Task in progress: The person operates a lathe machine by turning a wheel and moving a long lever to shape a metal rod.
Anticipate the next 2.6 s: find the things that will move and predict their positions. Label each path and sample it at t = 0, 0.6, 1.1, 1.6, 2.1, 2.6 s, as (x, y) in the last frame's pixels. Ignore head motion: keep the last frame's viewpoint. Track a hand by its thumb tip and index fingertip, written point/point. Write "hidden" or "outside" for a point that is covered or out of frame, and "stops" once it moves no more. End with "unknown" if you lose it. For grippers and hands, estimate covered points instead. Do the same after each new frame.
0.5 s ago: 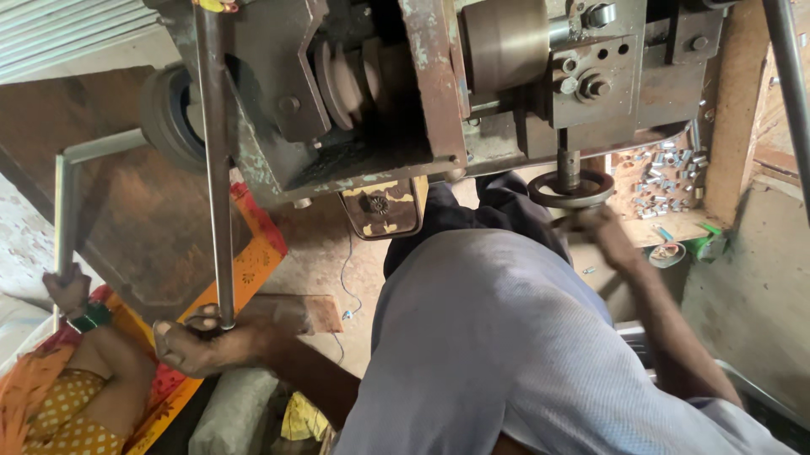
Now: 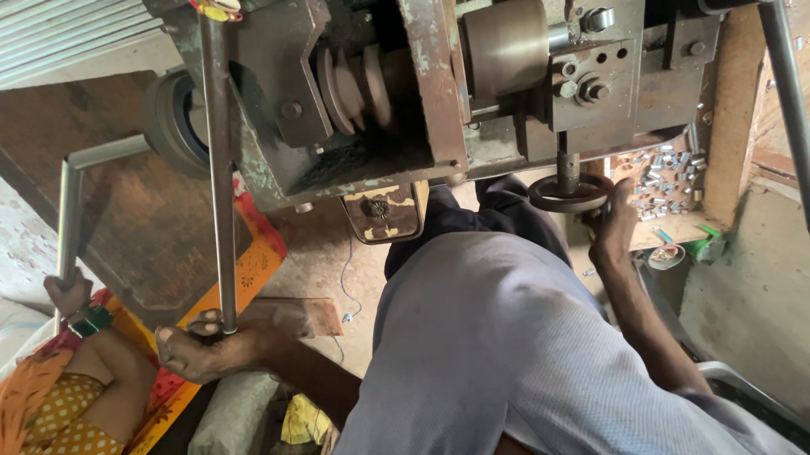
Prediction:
left hand: (170, 335)/(192, 324) (173, 331)/(197, 328) (164, 334)/(186, 326) (212, 321)/(192, 329) (172, 339)/(194, 330) (197, 319)/(166, 329)
right hand: (622, 183)/(583, 192) (646, 173)/(590, 185) (557, 195)/(552, 197) (559, 198)/(549, 192) (567, 204)/(566, 192) (642, 181)/(596, 197)

